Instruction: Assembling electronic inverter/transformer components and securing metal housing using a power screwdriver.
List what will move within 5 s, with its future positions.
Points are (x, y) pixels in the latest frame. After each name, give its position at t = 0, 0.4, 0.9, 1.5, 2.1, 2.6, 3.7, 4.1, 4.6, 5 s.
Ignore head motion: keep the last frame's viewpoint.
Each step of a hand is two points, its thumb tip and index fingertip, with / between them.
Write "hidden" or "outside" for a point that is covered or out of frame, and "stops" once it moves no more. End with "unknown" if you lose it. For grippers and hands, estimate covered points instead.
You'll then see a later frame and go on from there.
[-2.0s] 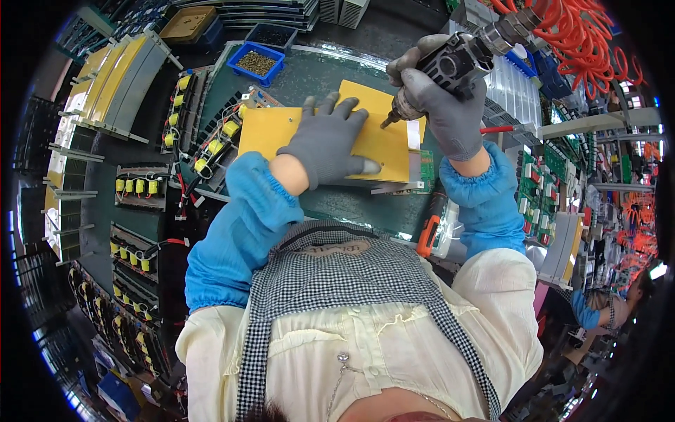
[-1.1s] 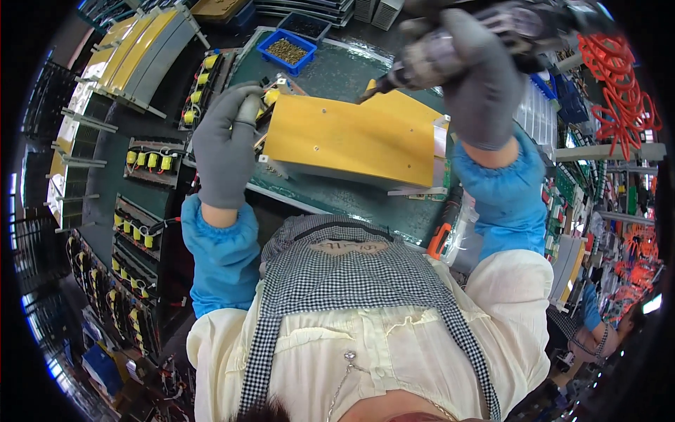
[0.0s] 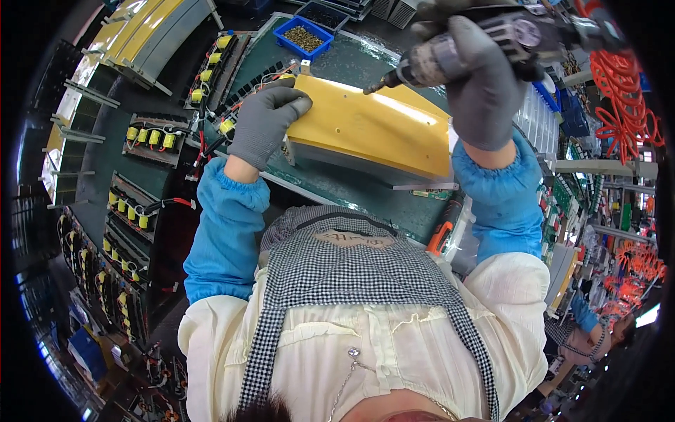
pneumatic screwdriver: (487, 47) (427, 32) (397, 29) (390, 32) (530, 159) (546, 165) (519, 137) (553, 142) (534, 140) (528, 153)
yellow insulation sheet with holes: (369, 127) (363, 133) (374, 167) (350, 209) (369, 202) stops
left hand: (304, 101)/(300, 94) (307, 113)/(303, 108) (322, 187)/(318, 170) (284, 206)/(285, 200) (339, 184)/(347, 177) (389, 164)/(388, 168) (415, 168)/(417, 155) (425, 155)/(423, 135) (416, 163)/(420, 147) (414, 167)/(417, 153)
right hand: (462, 42)/(448, 14) (393, 21)/outside (367, 44)/(393, 12) (375, 18)/outside (546, 153)/(551, 109) (562, 162)/(569, 123) (493, 129)/(506, 97) (577, 122)/(582, 100) (516, 127)/(534, 93) (500, 140)/(526, 113)

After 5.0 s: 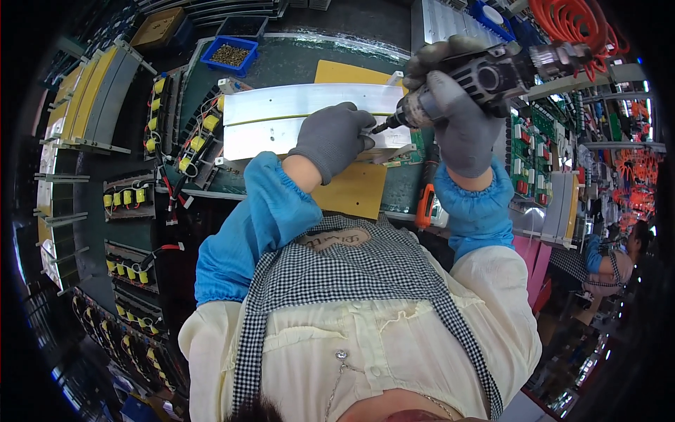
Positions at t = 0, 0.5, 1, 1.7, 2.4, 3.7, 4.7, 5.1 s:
pneumatic screwdriver: (472, 84) (473, 75) (330, 43) (235, 71) (325, 41) (468, 88) (500, 53) outside
yellow insulation sheet with holes: (340, 192) (340, 192) (340, 192) (340, 192) (340, 192) (335, 193) (355, 118) (355, 118)
left hand: (367, 141)/(367, 126) (374, 132)/(369, 122) (312, 160)/(329, 154) (321, 155)/(307, 122) (276, 152)/(301, 145) (307, 209)/(314, 192) (467, 102)/(436, 80) (477, 29)/(452, 21)
right hand: (435, 81)/(454, 40) (440, 71)/(450, 36) (274, 68)/(296, 0) (227, 99)/(225, 56) (306, 33)/outside (501, 75)/(479, 4) (475, 60)/(509, 29) (458, 17)/outside

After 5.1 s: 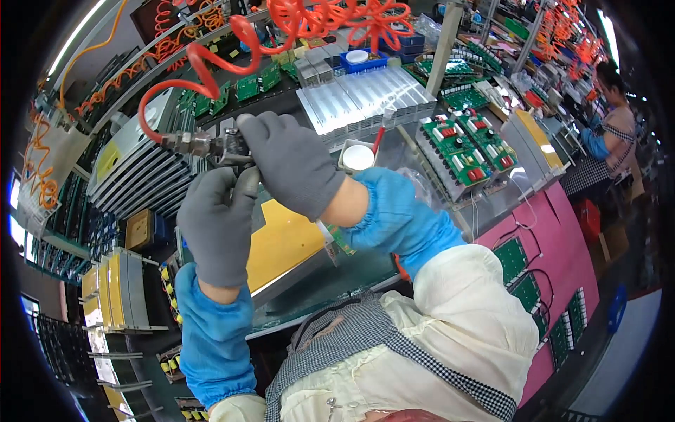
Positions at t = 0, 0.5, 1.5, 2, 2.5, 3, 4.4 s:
pneumatic screwdriver: (234, 146) (340, 115) (306, 158) (365, 147) (345, 209) (343, 213) (350, 168)
aluminium heat sink assembly: (290, 272) (290, 272) (290, 272) (281, 257) stops
left hand: (253, 172)/(242, 180) (243, 243)/(249, 223) (258, 246)/(265, 237) (291, 278)/(253, 223) (289, 278)/(254, 231) stops
right hand: (263, 152)/(250, 122) (330, 83)/(303, 85) (294, 141)/(292, 108) (356, 163)/(339, 132) (337, 229)/(333, 204) (334, 234)/(333, 212) (337, 183)/(331, 153)

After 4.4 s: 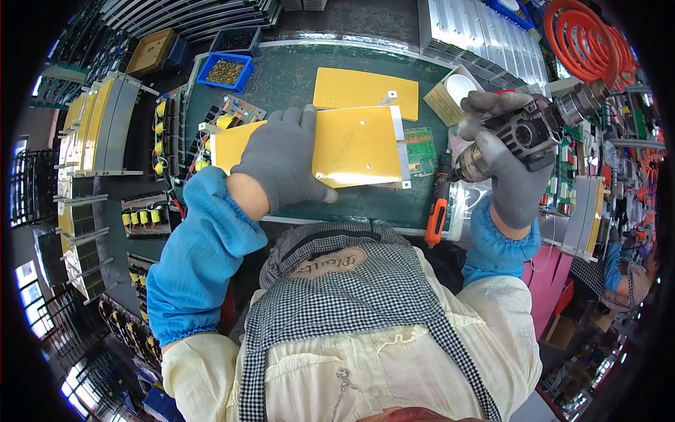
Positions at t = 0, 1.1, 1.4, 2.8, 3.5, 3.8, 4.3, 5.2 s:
pneumatic screwdriver: (514, 139) (523, 143) (519, 144) (535, 133) (430, 61) (397, 49) (380, 53) (384, 34)
yellow insulation sheet with holes: (316, 146) (307, 145) (308, 151) (298, 148) stops
aluminium heat sink assembly: (316, 151) (309, 150) (312, 155) (308, 152) (311, 183) stops
left hand: (326, 196)/(305, 108) (307, 191)/(280, 108) (310, 202)/(278, 119) (296, 197)/(277, 110) (347, 194)/(320, 105) (350, 195)/(326, 112) (352, 189)/(329, 112) (356, 183)/(333, 119)
right hand: (485, 139)/(500, 98) (503, 138)/(519, 93) (499, 138)/(515, 92) (529, 122)/(549, 59) (394, 54)/(410, 3) (355, 60)/(365, 2) (332, 63)/outside (342, 56)/(350, 4)

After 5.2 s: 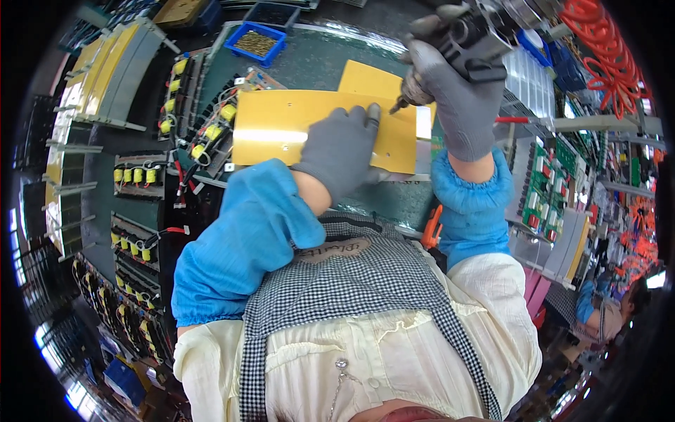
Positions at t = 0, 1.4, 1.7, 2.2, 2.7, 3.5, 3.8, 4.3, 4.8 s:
pneumatic screwdriver: (459, 47) (448, 53) (454, 54) (462, 57) (459, 58) (561, 139) (528, 166) (521, 167) (517, 146)
left hand: (379, 173)/(369, 109) (267, 135)/(243, 135) (265, 135)/(238, 136) (266, 136)/(238, 136) (267, 135)/(239, 130) (250, 132)/(263, 110) (318, 136)/(343, 138) (333, 137)/(352, 132) (346, 126)/(368, 141)
right hand: (420, 53)/(438, 14) (409, 49)/(434, 9) (416, 48)/(446, 11) (429, 50)/(453, 20) (434, 46)/(457, 17) (598, 147)/(612, 86) (566, 163)/(593, 104) (549, 164)/(580, 111) (536, 140)/(559, 94)

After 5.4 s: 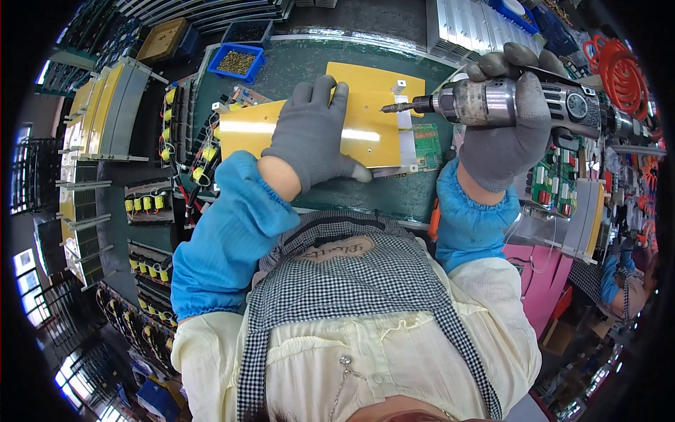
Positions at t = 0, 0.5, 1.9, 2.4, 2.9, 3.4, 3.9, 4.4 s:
pneumatic screwdriver: (512, 102) (505, 99) (436, 110) (391, 43) (256, 44) (159, 89) (225, 48) (242, 19)
yellow insulation sheet with holes: (312, 131) (310, 132) (311, 132) (306, 131) (291, 135) (289, 133) (287, 131) (292, 126)
left hand: (357, 166)/(337, 82) (350, 173)/(340, 91) (357, 171)/(366, 130) (360, 170)/(366, 127) (361, 175)/(353, 125) (349, 132)/(341, 122) (333, 112)/(333, 113) (342, 112)/(340, 107)
right hand: (534, 93)/(552, 56) (524, 90)/(542, 51) (384, 110)/(408, 55) (384, 8)/outside (222, 52)/(239, 2) (171, 116)/(151, 64) (201, 72)/(205, 26) (217, 18)/(215, 4)

